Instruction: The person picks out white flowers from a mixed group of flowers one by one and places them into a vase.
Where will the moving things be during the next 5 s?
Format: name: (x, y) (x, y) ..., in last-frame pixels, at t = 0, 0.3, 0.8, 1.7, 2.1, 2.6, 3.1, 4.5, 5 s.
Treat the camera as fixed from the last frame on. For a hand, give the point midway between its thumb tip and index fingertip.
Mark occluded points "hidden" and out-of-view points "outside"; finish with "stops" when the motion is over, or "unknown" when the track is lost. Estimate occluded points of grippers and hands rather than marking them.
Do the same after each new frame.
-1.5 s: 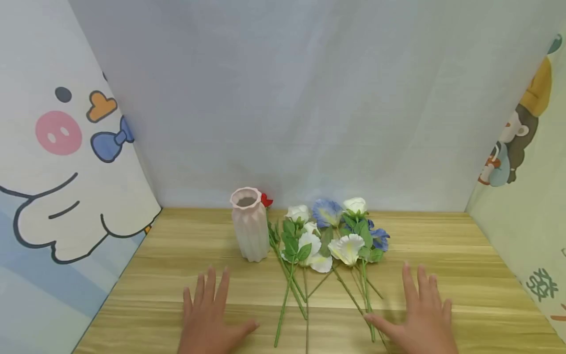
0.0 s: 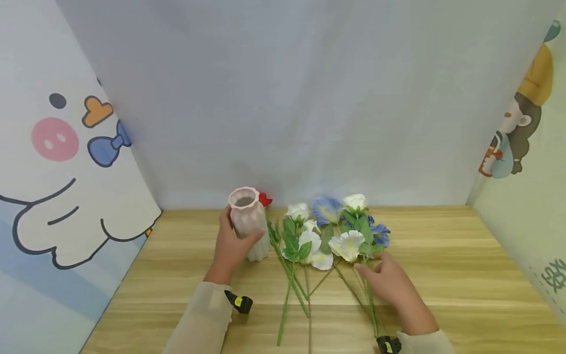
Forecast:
pink ribbed vase: (249, 224) (249, 224) (249, 225) (249, 234) (250, 240) (251, 246) (252, 252) (252, 257) (251, 257)
white rose with leafy stem: (358, 225) (358, 225) (358, 225) (359, 224) (358, 224) (358, 224) (361, 219) (399, 201) (414, 208)
left hand: (246, 212) (250, 215) (250, 217) (249, 226) (250, 231) (250, 237) (252, 243) stops
right hand: (357, 254) (357, 259) (358, 263) (357, 263) (357, 261) (355, 260) (354, 254) (354, 244) (351, 239)

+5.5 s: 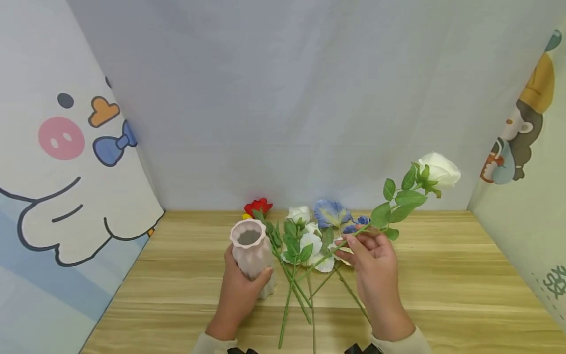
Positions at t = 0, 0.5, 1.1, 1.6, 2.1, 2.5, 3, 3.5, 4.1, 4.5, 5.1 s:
white rose with leafy stem: (405, 200) (397, 183) (386, 171) (385, 169) (375, 168) (365, 170) (350, 170) (346, 179) (339, 177) (331, 175) (312, 173)
right hand: (344, 228) (333, 215) (318, 206) (314, 198) (307, 198) (299, 203) (288, 205) (283, 212) (280, 213) (277, 212) (266, 218)

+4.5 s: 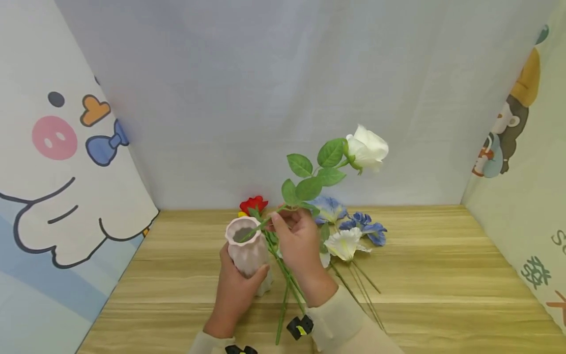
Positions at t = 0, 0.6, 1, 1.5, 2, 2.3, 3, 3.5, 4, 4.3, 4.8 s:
white rose with leafy stem: (326, 173) (307, 172) (293, 175) (261, 201) stops
right hand: (273, 210) (262, 216) (259, 218) (270, 215) (289, 227) (307, 227) (332, 231) (339, 239) (345, 254) (344, 259) (345, 263)

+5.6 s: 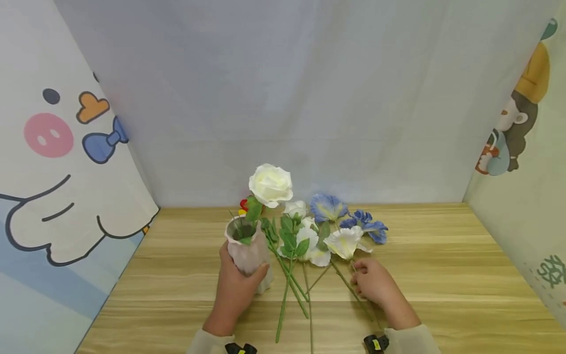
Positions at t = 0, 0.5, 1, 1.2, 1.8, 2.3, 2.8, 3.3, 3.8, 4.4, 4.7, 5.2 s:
white iris with thin stem: (346, 247) (344, 242) (353, 234) (355, 232) (360, 226) (364, 221) (382, 220) (394, 221) (402, 213) (386, 202) (381, 199) (375, 185)
right hand: (348, 264) (345, 260) (349, 254) (348, 252) (348, 244) (343, 242) (350, 236) (360, 231) (364, 224) (345, 217) (338, 214) (328, 199)

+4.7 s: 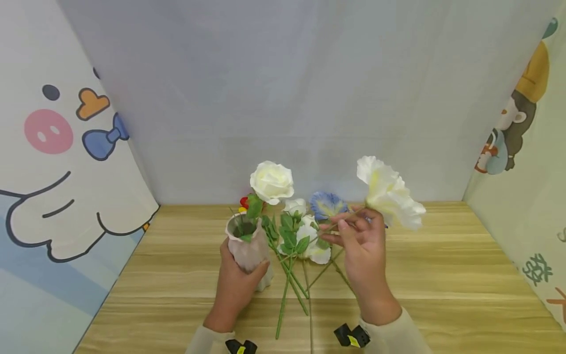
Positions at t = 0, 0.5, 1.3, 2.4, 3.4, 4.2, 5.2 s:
white iris with thin stem: (382, 198) (376, 183) (371, 179) (352, 186) (321, 195) (302, 195) (270, 203)
right hand: (338, 212) (329, 198) (324, 190) (307, 200) (275, 214) (264, 211) (258, 211)

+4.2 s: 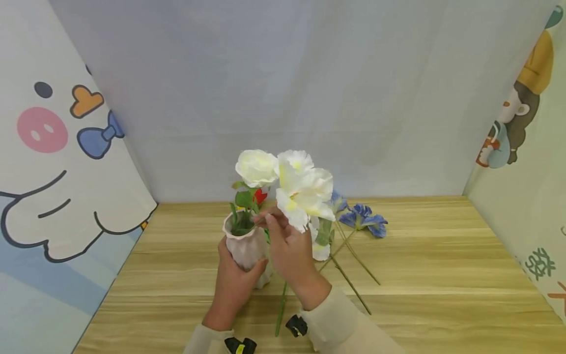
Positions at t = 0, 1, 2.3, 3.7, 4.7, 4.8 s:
pink ribbed vase: (246, 249) (245, 249) (251, 269) stops
white iris with thin stem: (301, 193) (269, 201) (244, 223) stops
white iris with thin stem: (318, 249) (318, 249) (318, 249) (318, 249) (302, 243) (302, 243)
right hand: (262, 210) (256, 210) (265, 233) (299, 248) (300, 260) (300, 261)

